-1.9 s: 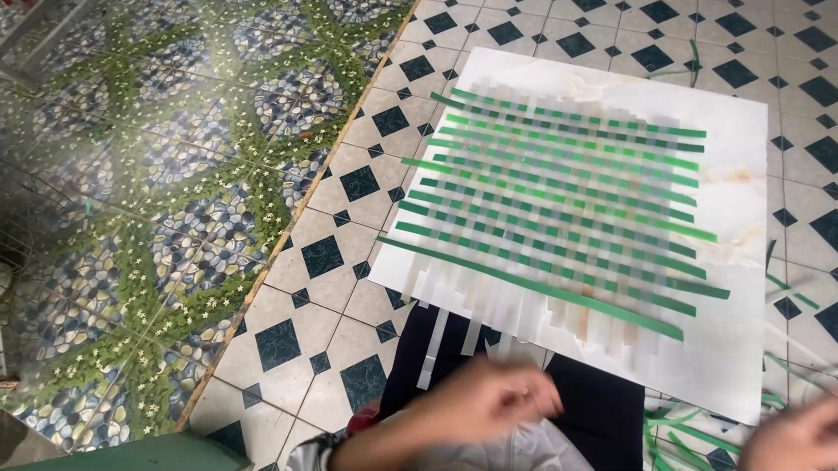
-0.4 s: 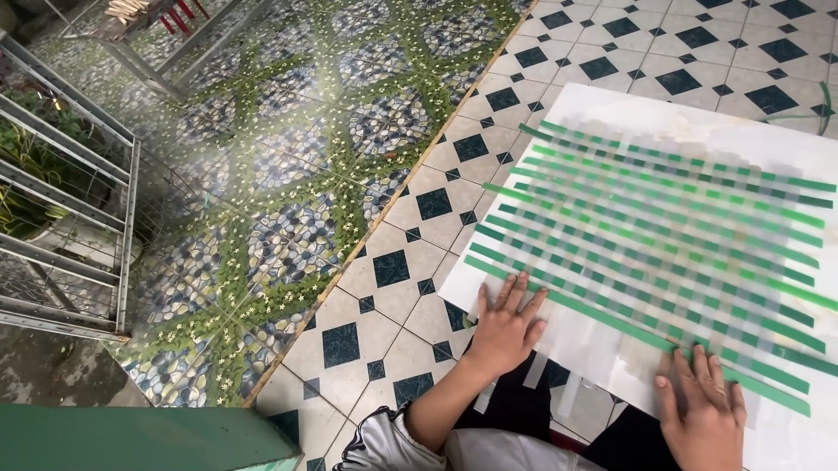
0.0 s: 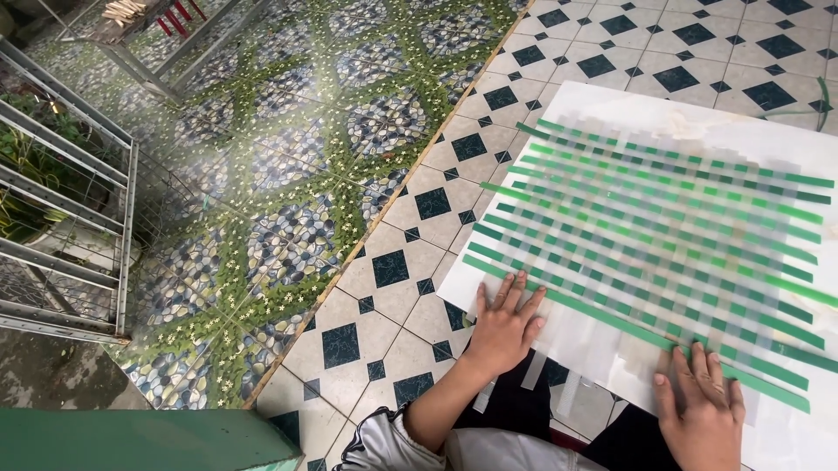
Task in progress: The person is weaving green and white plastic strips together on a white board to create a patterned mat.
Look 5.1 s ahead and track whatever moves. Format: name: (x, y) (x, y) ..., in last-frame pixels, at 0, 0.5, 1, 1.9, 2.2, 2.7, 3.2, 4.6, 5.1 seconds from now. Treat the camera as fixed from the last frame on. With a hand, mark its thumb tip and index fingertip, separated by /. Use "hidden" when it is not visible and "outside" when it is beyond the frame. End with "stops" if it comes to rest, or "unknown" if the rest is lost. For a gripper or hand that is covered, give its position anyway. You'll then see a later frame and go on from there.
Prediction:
green plastic strip: (626, 324) (626, 324) (626, 324) (626, 324) (626, 324) (623, 311) (676, 336) outside outside
left hand: (543, 319)/(544, 287) (537, 318)/(544, 286) (538, 318)/(545, 287) (537, 318)/(546, 286) (537, 312)/(545, 288) (538, 309)/(541, 284) (616, 352)/(633, 357) (742, 441)/(742, 394) (755, 400)/(752, 373)
right hand: (660, 381)/(677, 351) (662, 382)/(677, 352) (663, 382)/(678, 352) (666, 378)/(678, 353) (662, 381)/(677, 351) (662, 381)/(676, 352) (651, 396)/(651, 364) outside outside

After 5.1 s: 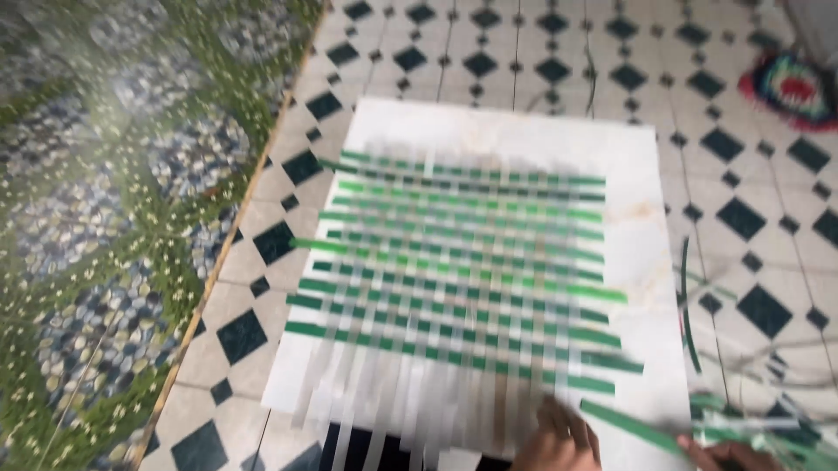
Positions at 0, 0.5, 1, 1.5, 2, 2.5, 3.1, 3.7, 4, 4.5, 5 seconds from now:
green plastic strip: (733, 464) outside outside outside outside outside outside outside (696, 470) (684, 466) (680, 466)
left hand: (585, 436)/(577, 406) (574, 412)/(581, 391) outside/(572, 456) outside/(561, 429) (566, 460)/(551, 424) outside/(536, 410) outside/(531, 422) outside/(527, 425) outside/(523, 427) outside/(507, 408) (517, 453)/(506, 416)

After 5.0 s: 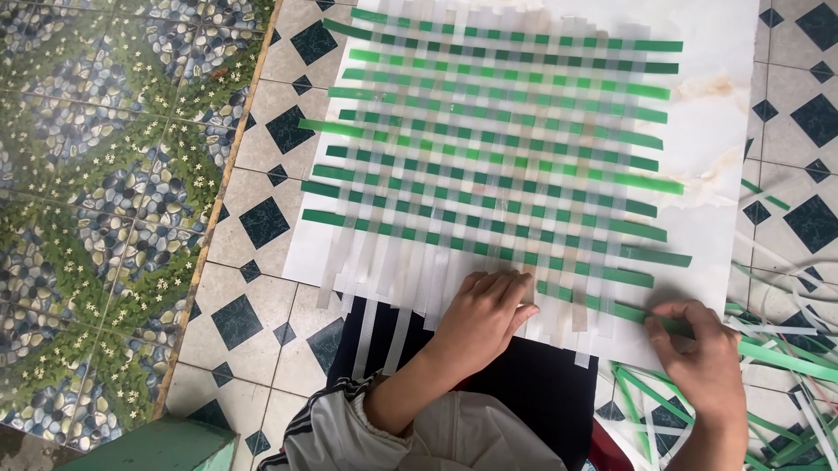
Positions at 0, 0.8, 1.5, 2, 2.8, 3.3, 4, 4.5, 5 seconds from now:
green plastic strip: (700, 335) (686, 324) (677, 326) (674, 325) (647, 318) (644, 319) stops
left hand: (536, 311)/(530, 277) (519, 343)/(526, 266) (498, 318)/(508, 259) (518, 303)/(504, 250) (463, 334)/(482, 275) (471, 326)/(477, 276) (484, 310)/(464, 263) (486, 334)/(464, 260) (453, 334)/(463, 263)
right hand: (651, 324)/(658, 315) (624, 316)/(638, 308) (641, 329)/(652, 304) (626, 327)/(632, 309) (628, 332)/(633, 313) (628, 330)/(633, 310) (619, 331)/(627, 304) (639, 330)/(644, 314) (633, 328)/(640, 312)

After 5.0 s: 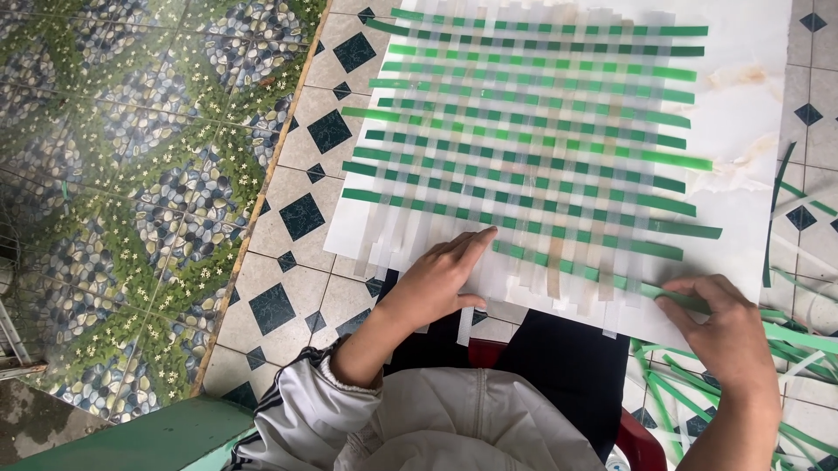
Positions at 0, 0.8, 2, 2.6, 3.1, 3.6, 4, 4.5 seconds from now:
green plastic strip: (669, 297) (664, 297) (644, 292) (640, 292) (634, 294) (627, 290) (623, 290) (615, 288)
left hand: (481, 301)/(492, 230) (467, 281)/(477, 238) (441, 288)/(469, 230) (433, 287)/(464, 240) (449, 264)/(447, 230) (449, 288)/(450, 231) (419, 288)/(439, 234) (427, 256)/(426, 229)
right hand: (662, 305)/(669, 290) (669, 310)/(688, 307) (650, 308)/(659, 289) (653, 310)/(688, 307) (662, 318)/(681, 302) (648, 309)/(664, 295) (646, 309)/(664, 297) (649, 311)/(653, 290)

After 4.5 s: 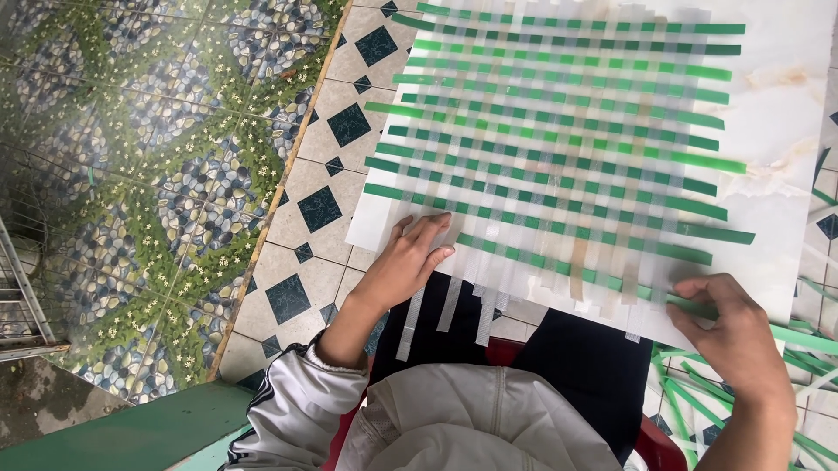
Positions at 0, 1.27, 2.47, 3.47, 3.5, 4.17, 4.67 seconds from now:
green plastic strip: (639, 289) (636, 287) (643, 272) (621, 263) (620, 262) (618, 262) (613, 263)
left hand: (450, 250)/(449, 222) (446, 278)/(466, 235) (491, 235)/(505, 223) (428, 261)/(452, 219) (426, 264)/(452, 220) (433, 246)/(444, 215) (430, 247)/(443, 213)
right hand: (675, 314)/(680, 293) (683, 317)/(693, 305) (680, 290)/(691, 271) (693, 285)/(705, 267) (694, 286)/(706, 267) (697, 286)/(707, 267) (679, 286)/(694, 267)

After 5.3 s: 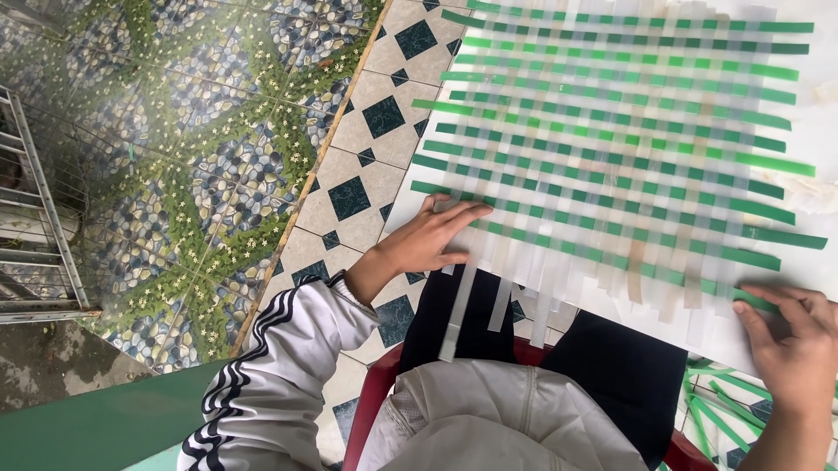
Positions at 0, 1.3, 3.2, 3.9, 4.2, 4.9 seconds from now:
green plastic strip: (652, 272) (647, 273) hidden (611, 262) (601, 256) (597, 256)
left hand: (469, 260)/(490, 209) (463, 227)/(463, 206) (451, 235)/(465, 207) (434, 302)/(460, 204) (441, 300)/(462, 208) (483, 270)/(464, 213)
right hand: (742, 304)/(753, 286) (757, 314)/(770, 295) unknown

